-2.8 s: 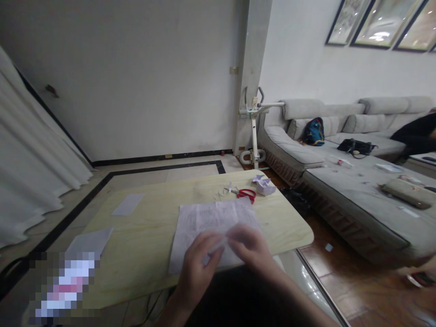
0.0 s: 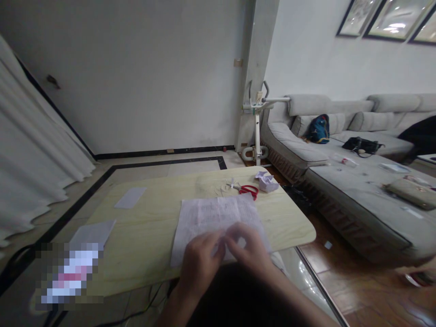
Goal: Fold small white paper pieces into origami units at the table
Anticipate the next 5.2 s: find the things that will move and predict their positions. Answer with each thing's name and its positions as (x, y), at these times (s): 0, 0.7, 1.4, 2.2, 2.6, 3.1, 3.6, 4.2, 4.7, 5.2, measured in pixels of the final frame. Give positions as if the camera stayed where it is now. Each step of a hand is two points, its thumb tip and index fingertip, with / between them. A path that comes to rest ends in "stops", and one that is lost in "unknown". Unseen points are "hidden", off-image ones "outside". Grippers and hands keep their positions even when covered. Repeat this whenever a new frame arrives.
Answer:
left hand: (222, 240)/(226, 233) (219, 236)/(221, 234) (220, 237)/(217, 247) (222, 241)/(224, 242) (221, 244)/(231, 238) (226, 246)/(228, 232) (216, 233)/(222, 250) (226, 244)/(224, 254) (221, 237)/(222, 255) (227, 244)/(221, 255)
right hand: (226, 239)/(226, 242) (226, 235)/(227, 239) (225, 237)/(229, 246) (228, 238)/(229, 245) (231, 237)/(231, 240) (234, 233)/(235, 239) (226, 236)/(229, 238) (228, 234)/(234, 240) (226, 236)/(227, 241) (231, 232)/(237, 243)

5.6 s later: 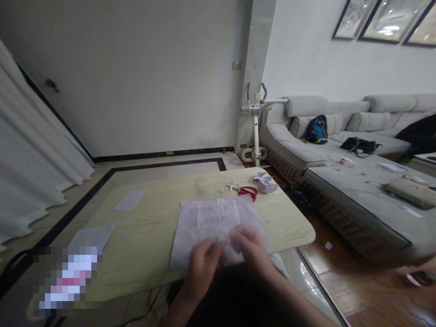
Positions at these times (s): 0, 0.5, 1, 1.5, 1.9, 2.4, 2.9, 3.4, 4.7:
left hand: (223, 240)/(222, 257) (218, 238)/(221, 255) (219, 244)/(221, 256) (217, 242)/(221, 256) (214, 239)/(219, 252) (217, 240)/(217, 243) (218, 245)/(218, 248) (216, 245)/(216, 255) (216, 237)/(217, 239)
right hand: (231, 234)/(235, 244) (229, 236)/(233, 247) (228, 240)/(232, 250) (228, 239)/(232, 251) (226, 240)/(231, 251) (229, 241)/(230, 252) (228, 246)/(228, 249) (227, 247)/(228, 252) (226, 242)/(227, 246)

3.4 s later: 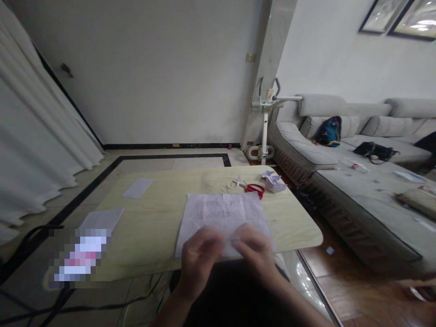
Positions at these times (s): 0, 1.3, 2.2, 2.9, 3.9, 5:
left hand: (222, 239)/(222, 249) (222, 231)/(222, 234) (231, 239)/(232, 244) (228, 237)/(228, 253) (227, 241)/(223, 260) (224, 236)/(217, 250)

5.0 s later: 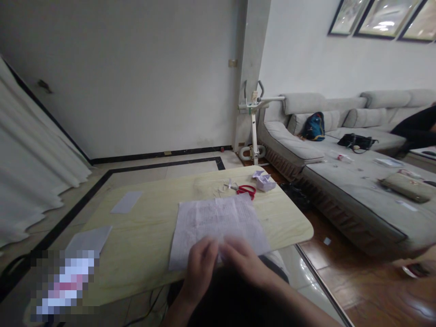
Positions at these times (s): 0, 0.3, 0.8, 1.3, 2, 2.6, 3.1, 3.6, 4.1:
small white folded paper: (219, 249) (219, 248) (216, 250) (220, 250) (221, 250) (221, 247) (221, 244) (221, 245) (221, 240)
left hand: (217, 242)/(211, 257) (215, 240)/(209, 255) (212, 240)/(210, 237) (217, 242)/(213, 239) (218, 243)/(213, 240) (217, 238)/(212, 252) (220, 238)/(215, 253) (217, 237)/(218, 242) (224, 239)/(222, 254)
right hand: (219, 244)/(227, 259) (218, 249)/(230, 263) (217, 252)/(226, 263) (220, 248)/(232, 259) (221, 248)/(234, 257) (221, 244)/(227, 253) (222, 242)/(222, 242) (221, 245)/(221, 245) (223, 235)/(226, 240)

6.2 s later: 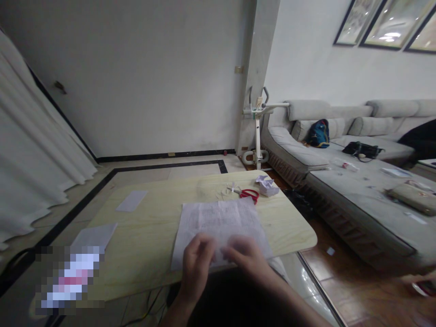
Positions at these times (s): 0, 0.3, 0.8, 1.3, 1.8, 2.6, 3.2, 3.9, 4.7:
small white folded paper: (220, 247) (221, 251) (221, 253) (226, 240) (228, 252) (229, 253) (231, 247) (224, 239) (229, 241)
left hand: (214, 238)/(212, 253) (216, 240)/(212, 257) (215, 240)/(212, 258) (220, 241)/(224, 258) (221, 251)/(227, 253) (222, 252)/(229, 253) (228, 246)/(232, 263) (222, 240)/(221, 256) (233, 249)/(235, 266)
right hand: (222, 248)/(226, 259) (225, 250)/(231, 260) (225, 245)/(231, 260) (230, 243)/(234, 250) (235, 248)/(236, 255) (236, 249)/(239, 256) (238, 244)/(247, 252) (228, 242)/(226, 234) (228, 242)/(229, 238)

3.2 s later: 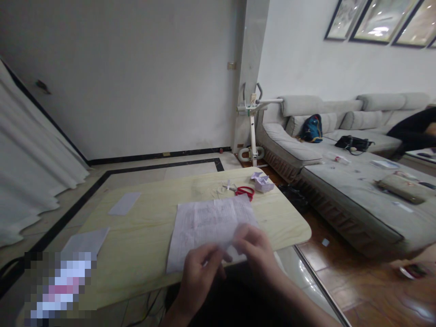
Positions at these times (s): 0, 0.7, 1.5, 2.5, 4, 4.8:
small white folded paper: (226, 245) (220, 237) (224, 239) (218, 236) (223, 240) (226, 240)
left hand: (224, 245)/(228, 261) (218, 239)/(217, 255) (229, 246)/(231, 264) (217, 245)/(218, 233) (216, 243)/(220, 245) (220, 239)/(223, 249)
right hand: (233, 242)/(242, 249) (223, 240)/(222, 232) (224, 240)/(224, 236) (228, 243)/(222, 235) (228, 243)/(231, 251) (229, 241)/(237, 257)

